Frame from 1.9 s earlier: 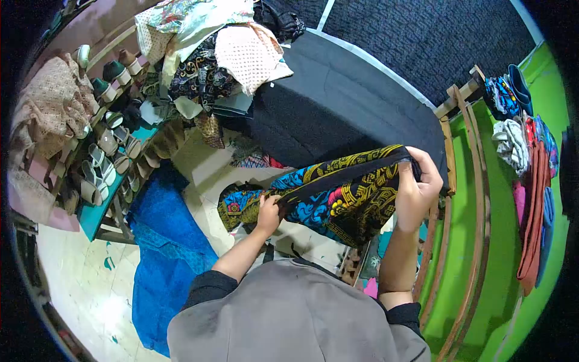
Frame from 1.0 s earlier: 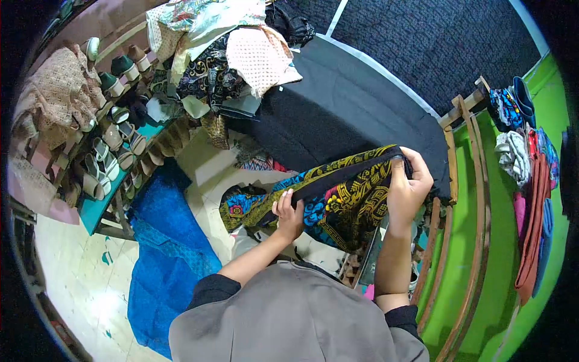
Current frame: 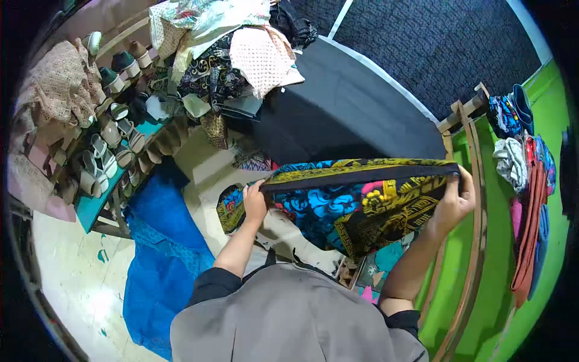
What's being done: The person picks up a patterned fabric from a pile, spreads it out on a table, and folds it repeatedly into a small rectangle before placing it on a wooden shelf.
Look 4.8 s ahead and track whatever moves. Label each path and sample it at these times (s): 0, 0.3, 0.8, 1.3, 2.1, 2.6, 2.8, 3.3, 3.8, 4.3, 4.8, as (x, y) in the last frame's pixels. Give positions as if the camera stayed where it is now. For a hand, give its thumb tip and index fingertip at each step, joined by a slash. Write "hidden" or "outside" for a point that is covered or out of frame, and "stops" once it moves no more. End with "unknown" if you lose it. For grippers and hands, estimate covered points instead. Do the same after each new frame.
black, yellow and blue floral patterned fabric: (344, 199) (361, 209) (348, 214) (336, 225) (309, 240) (307, 236) (312, 233) (306, 225) (319, 235) (338, 226) (354, 228)
left hand: (260, 193)/(263, 186) (248, 193)/(251, 185) (237, 143)/(233, 146) (319, 169)/(320, 165) (322, 203)/(318, 197) (322, 201)/(308, 197) (326, 197)/(315, 191) (246, 187)/(243, 182) (301, 211)/(302, 204) (272, 204)/(271, 196) (238, 195)/(238, 190)
right hand: (453, 172)/(454, 165) (483, 205)/(486, 196) (449, 247)/(452, 244) (386, 226)/(392, 212) (329, 204)/(324, 194) (331, 205)/(330, 216) (342, 199)/(338, 201) (359, 212)/(353, 216) (350, 216)/(347, 219) (430, 226)/(424, 225) (462, 232)/(457, 231)

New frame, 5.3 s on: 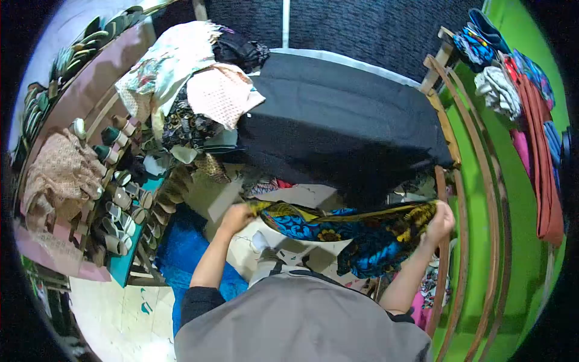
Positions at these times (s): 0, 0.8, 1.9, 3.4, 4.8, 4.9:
black, yellow and blue floral patterned fabric: (353, 231) (369, 207) (271, 220) (319, 223) (306, 235) (309, 235)
left hand: (251, 219)/(254, 213) (302, 243)/(307, 239) (310, 202)/(312, 193) (279, 222)/(280, 221) (312, 215)/(313, 213) (312, 211)/(313, 210)
right hand: (443, 201)/(435, 204) (473, 173)/(466, 182) (320, 205)/(329, 182) (350, 196)/(355, 204) (322, 215)/(328, 201) (326, 216)/(332, 208)

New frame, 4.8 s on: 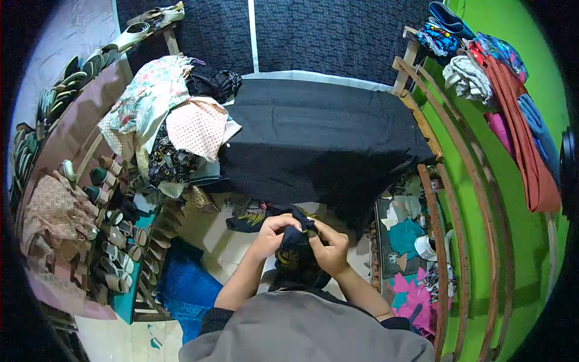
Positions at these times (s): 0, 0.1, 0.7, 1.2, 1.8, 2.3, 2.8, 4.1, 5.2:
black, yellow and blue floral patterned fabric: (294, 253) (297, 253) (312, 251) (315, 246) (308, 252) (302, 241) (290, 249) (275, 231) (301, 223)
left hand: (297, 234)/(297, 232) (295, 230)/(297, 229) (294, 237)/(297, 229) (300, 226)/(307, 218) (305, 228)/(314, 209) (146, 189)/(148, 194) (190, 215)/(188, 212) (256, 190)/(249, 181) (214, 230)/(217, 223)
right hand: (306, 232)/(310, 218) (310, 233)/(315, 224) (315, 226)/(320, 223) (324, 220)/(323, 215) (318, 228)/(317, 222) (435, 199)/(433, 204) (384, 232)/(392, 216) (285, 191)/(288, 194) (361, 180)/(358, 176)

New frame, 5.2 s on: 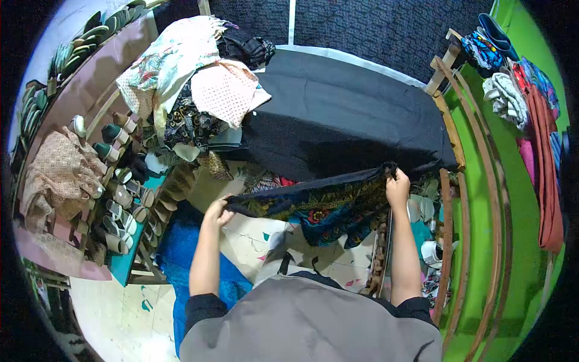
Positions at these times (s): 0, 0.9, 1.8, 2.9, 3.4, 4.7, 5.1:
black, yellow and blue floral patterned fabric: (321, 206) (310, 236) (312, 244) (306, 263) (308, 264) (290, 179) (289, 177)
left hand: (227, 201)/(231, 193) (320, 220)/(324, 198) (312, 208)/(312, 214) (301, 231)/(299, 240) (306, 236)/(300, 235) (252, 86)/(280, 70) (262, 74)/(266, 67)
right hand: (390, 174)/(387, 169) (326, 218)/(320, 207) (315, 227)/(323, 206) (301, 246)/(305, 239) (307, 241)/(310, 237) (298, 251)/(293, 244) (328, 234)/(326, 227)

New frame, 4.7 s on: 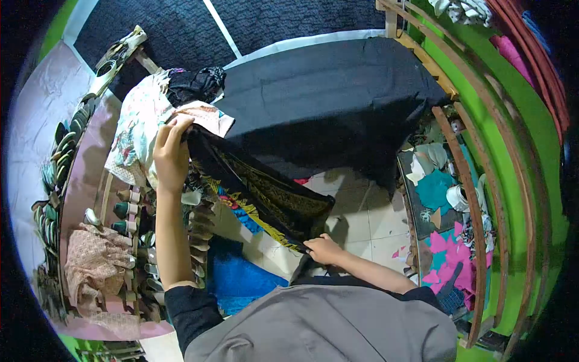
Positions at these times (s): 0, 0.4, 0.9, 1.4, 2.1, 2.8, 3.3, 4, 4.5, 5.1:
black, yellow and blue floral patterned fabric: (261, 195) (260, 193) (286, 201) (280, 201) (253, 208) (254, 202) (265, 228) (312, 248) (333, 225) (302, 221)
left hand: (178, 141)/(187, 118) (184, 124)/(184, 116) (211, 121)/(215, 122) (252, 149)/(254, 149) (181, 121)/(184, 114) (106, 175)/(108, 172) (117, 203)/(116, 197) (271, 241)/(267, 247) (294, 218)/(289, 225) (250, 216)/(247, 226)
right hand: (311, 251)/(305, 246) (335, 224)/(331, 219) (329, 242)/(324, 241) (310, 196)/(309, 174) (288, 216)/(288, 204) (386, 228)/(384, 223) (379, 267)/(377, 253) (353, 247)/(362, 228) (375, 231)/(378, 217) (356, 236)/(354, 233)

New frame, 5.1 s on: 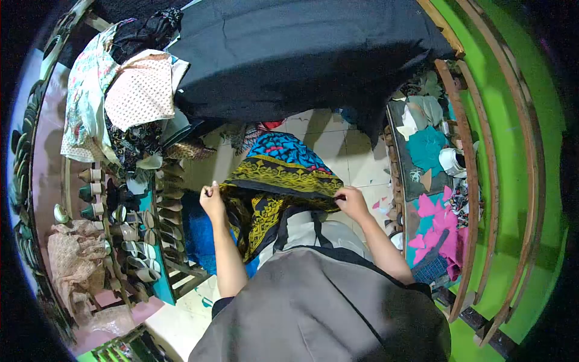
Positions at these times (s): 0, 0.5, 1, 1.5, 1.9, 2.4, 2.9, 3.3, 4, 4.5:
black, yellow and blue floral patterned fabric: (276, 183) (277, 190) (285, 168) (257, 192) (272, 181) (264, 164) (253, 189) (250, 199) (278, 218) (286, 154)
left hand: (215, 181)/(211, 194) (172, 191)/(159, 171) (138, 200)/(127, 188) (103, 221)/(105, 218) (135, 207)/(132, 205) (119, 209)/(113, 206) (107, 232)/(102, 230) (163, 145)/(155, 127) (269, 149)/(262, 135) (197, 117)/(205, 72)
right hand: (340, 199)/(338, 194) (433, 135)/(435, 130) (461, 145)/(459, 143) (444, 153)/(443, 153) (444, 129)/(441, 132) (453, 100)/(449, 94) (492, 112)/(482, 93) (338, 60)/(307, 47) (272, 150)/(268, 82) (338, 155)/(361, 133)

